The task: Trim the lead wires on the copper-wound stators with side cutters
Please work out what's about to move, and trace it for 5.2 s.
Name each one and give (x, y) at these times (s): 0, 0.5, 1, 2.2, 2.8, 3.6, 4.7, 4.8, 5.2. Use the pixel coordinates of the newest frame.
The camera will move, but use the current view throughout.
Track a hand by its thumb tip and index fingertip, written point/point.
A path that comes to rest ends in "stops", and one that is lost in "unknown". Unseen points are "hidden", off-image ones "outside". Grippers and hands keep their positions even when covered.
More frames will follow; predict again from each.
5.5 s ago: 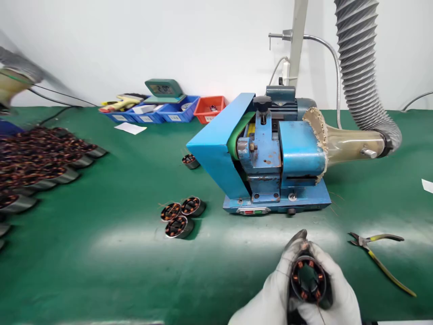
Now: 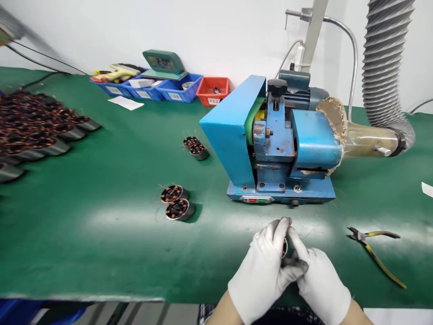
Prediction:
yellow-handled side cutters: (367, 240) (367, 240) (367, 240) (367, 240) (367, 240) (369, 243) (311, 261) (309, 260) (311, 252)
copper-wound stator: (283, 246) (285, 247) (283, 248) (287, 262) (284, 249) (272, 252) hidden hidden hidden
left hand: (302, 265)/(290, 220) (287, 250)/(292, 250) (288, 256)/(290, 234) (287, 272)/(295, 239) (287, 270)/(301, 269) (279, 261)/(280, 234) (281, 246)/(287, 246) stops
right hand: (301, 267)/(285, 234) (314, 224)/(314, 238) (299, 246)/(289, 242) (306, 249)/(307, 269) (302, 244)/(301, 258) (361, 230)/(357, 222) (310, 278)/(310, 289) (308, 277)/(308, 286) (302, 260)/(307, 275)

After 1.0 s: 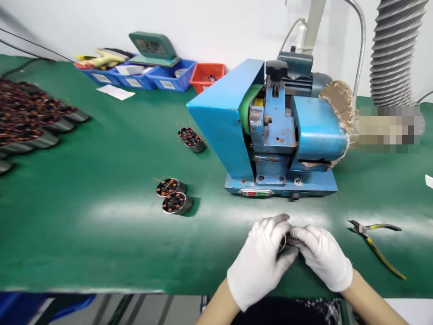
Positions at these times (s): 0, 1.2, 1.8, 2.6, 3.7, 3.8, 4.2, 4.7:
yellow-handled side cutters: (367, 233) (367, 233) (367, 233) (369, 235) (310, 254) (309, 253) (311, 246) (347, 239)
copper-wound stator: (281, 242) (286, 257) (283, 243) (271, 246) hidden hidden hidden (272, 244)
left hand: (287, 248)/(289, 227) (286, 266)/(294, 234) (286, 264)/(300, 263) (278, 254)/(279, 227) (280, 239)/(286, 239) (280, 240)/(286, 240) (282, 239)/(287, 240) (276, 256)/(272, 219)
right hand: (298, 239)/(288, 235) (306, 244)/(307, 264) (302, 238)/(301, 252) (361, 222)/(357, 214) (309, 270)/(309, 280) (307, 269)/(307, 278) (301, 252)/(306, 267) (351, 239)/(335, 216)

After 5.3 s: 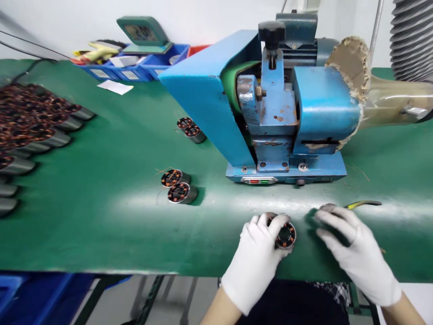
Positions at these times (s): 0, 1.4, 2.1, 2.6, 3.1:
copper-wound stator: (284, 236) (288, 251) (279, 243) (279, 246) (290, 271)
left hand: (278, 248)/(286, 223) (288, 258)/(290, 222) (296, 252)/(272, 212) (296, 244)/(288, 218) (289, 245)/(286, 242)
right hand: (323, 231)/(317, 218) (327, 227)/(324, 210) (307, 246)/(304, 228) (321, 257)/(312, 198) (310, 242)/(299, 217)

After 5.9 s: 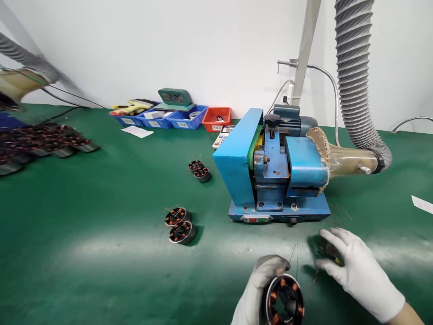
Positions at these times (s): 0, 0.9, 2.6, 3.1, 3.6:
yellow-handled side cutters: (333, 254) (335, 282) (335, 294) (337, 249) (330, 251)
copper-wound stator: hidden (286, 318) (282, 320) (282, 311) (300, 273)
right hand: (322, 256)/(323, 236) (320, 294)/(318, 304) (319, 308)/(322, 319) (343, 255)/(329, 240) (300, 290)/(305, 253)

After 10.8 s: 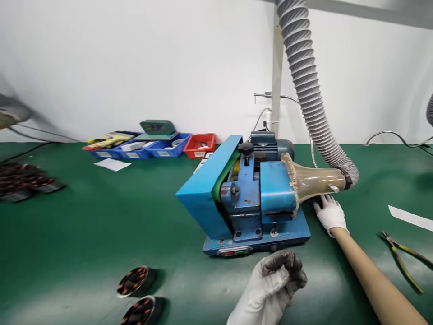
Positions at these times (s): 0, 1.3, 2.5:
copper-wound stator: (141, 312) outside (257, 306)
left hand: (288, 274)/(290, 260) outside/(212, 287) (273, 320)/(269, 290)
right hand: (315, 203)/(319, 196) (282, 313)/(277, 287) (281, 297)/(277, 302)

